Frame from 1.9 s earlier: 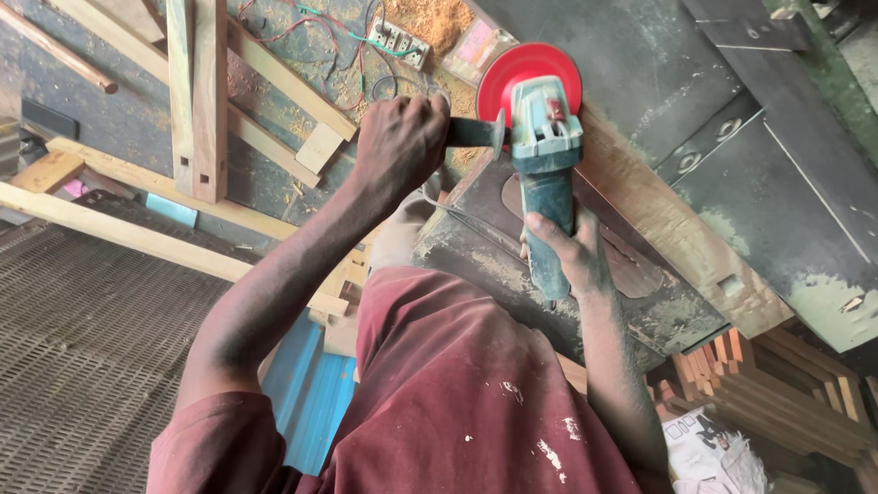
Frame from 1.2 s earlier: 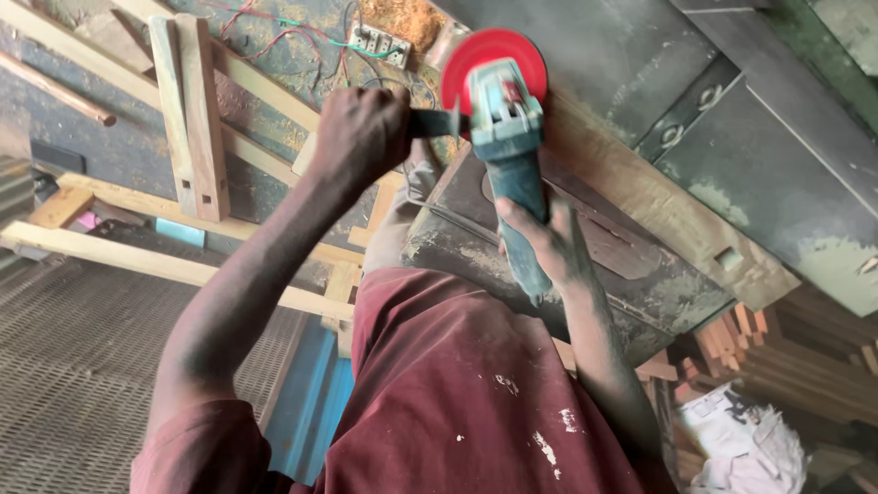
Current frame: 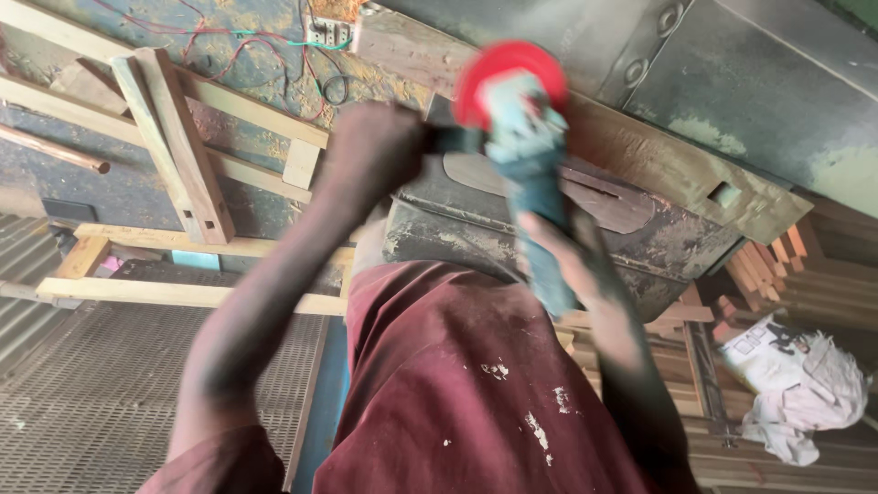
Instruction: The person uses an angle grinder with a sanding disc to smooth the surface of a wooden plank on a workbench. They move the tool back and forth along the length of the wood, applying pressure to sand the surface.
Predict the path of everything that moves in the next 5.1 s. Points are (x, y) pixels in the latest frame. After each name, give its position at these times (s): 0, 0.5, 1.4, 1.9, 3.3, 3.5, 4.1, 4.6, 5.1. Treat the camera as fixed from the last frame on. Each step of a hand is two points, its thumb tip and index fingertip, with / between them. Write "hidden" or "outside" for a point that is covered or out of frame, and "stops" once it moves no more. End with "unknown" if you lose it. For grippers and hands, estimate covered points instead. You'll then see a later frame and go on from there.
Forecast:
teal angle grinder with red disc: (525, 141) (632, 210) (661, 215) (546, 144) (484, 121) (542, 138) (617, 168) (474, 110) (720, 242)
left hand: (409, 142)/(404, 148) (536, 181)/(537, 184) (566, 187)/(570, 183) (441, 141)/(441, 145) (383, 120)/(371, 125) (434, 126)/(424, 137) (508, 148)/(512, 146) (371, 102)/(365, 114) (623, 209)/(627, 202)
right hand: (525, 220)/(520, 212) (612, 264)/(601, 261) (643, 273)/(627, 270) (539, 215)/(535, 216) (486, 190)/(490, 189) (540, 204)/(538, 207) (608, 236)/(600, 231) (500, 182)/(496, 181) (704, 291)/(685, 284)

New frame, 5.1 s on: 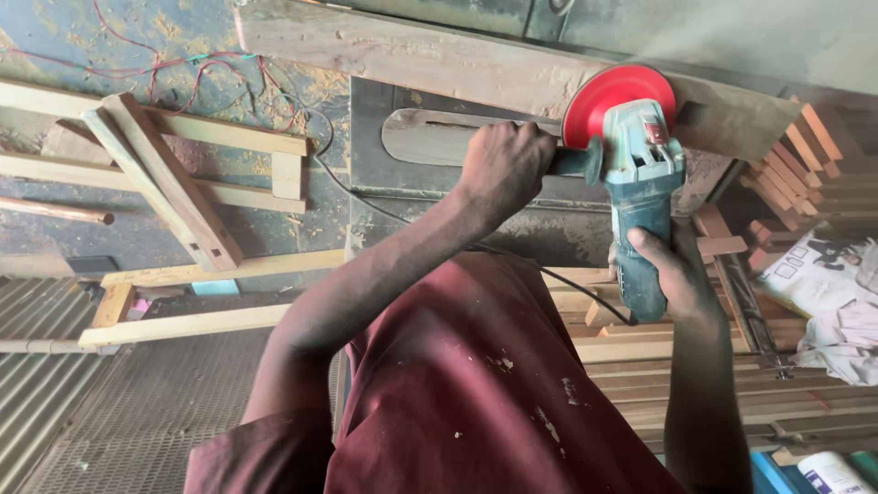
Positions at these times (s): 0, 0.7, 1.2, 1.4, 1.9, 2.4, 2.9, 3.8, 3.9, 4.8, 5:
teal angle grinder with red disc: (642, 174) (254, 95) (246, 91) (267, 100) (412, 104) (588, 148) (395, 117) (416, 109) (351, 84) (601, 144) (410, 103)
left hand: (533, 163)/(535, 154) (175, 127)/(178, 135) (168, 120)/(171, 128) (186, 126)/(183, 137) (306, 112)/(300, 131) (478, 131)/(474, 139) (297, 121)/(288, 133) (315, 118)/(305, 129) (267, 97)/(243, 112) (480, 141)/(478, 144) (319, 108)/(300, 123)
right hand: (633, 233)/(621, 228) (252, 179)/(289, 174) (237, 178)/(280, 173) (263, 181)/(298, 176) (422, 177)/(434, 177) (577, 213)/(567, 207) (415, 187)/(428, 179) (444, 175)/(448, 173) (386, 161)/(396, 158) (613, 207)/(596, 195) (446, 175)/(446, 179)

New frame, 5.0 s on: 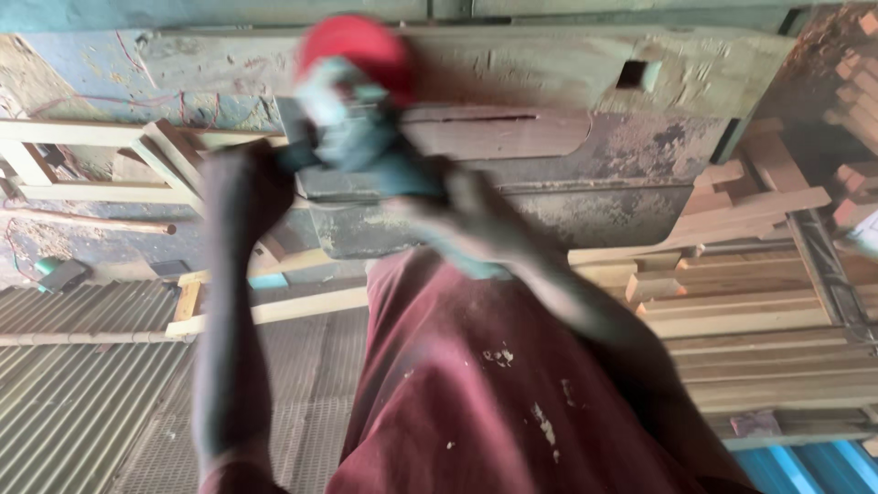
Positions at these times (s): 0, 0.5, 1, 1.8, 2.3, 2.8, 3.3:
teal angle grinder with red disc: (366, 134) (620, 167) (593, 168) (672, 192) (420, 166) (640, 161) (593, 148)
left hand: (288, 149)/(275, 165) (490, 163)/(485, 166) (492, 171)/(471, 181) (553, 180)/(557, 178) (343, 178)/(330, 191) (512, 156)/(505, 162) (470, 149)/(462, 152)
right hand: (396, 212)/(408, 208) (630, 240)/(614, 211) (604, 234)/(589, 219) (666, 258)/(653, 239) (455, 238)/(457, 228) (656, 232)/(643, 227) (623, 219)/(603, 202)

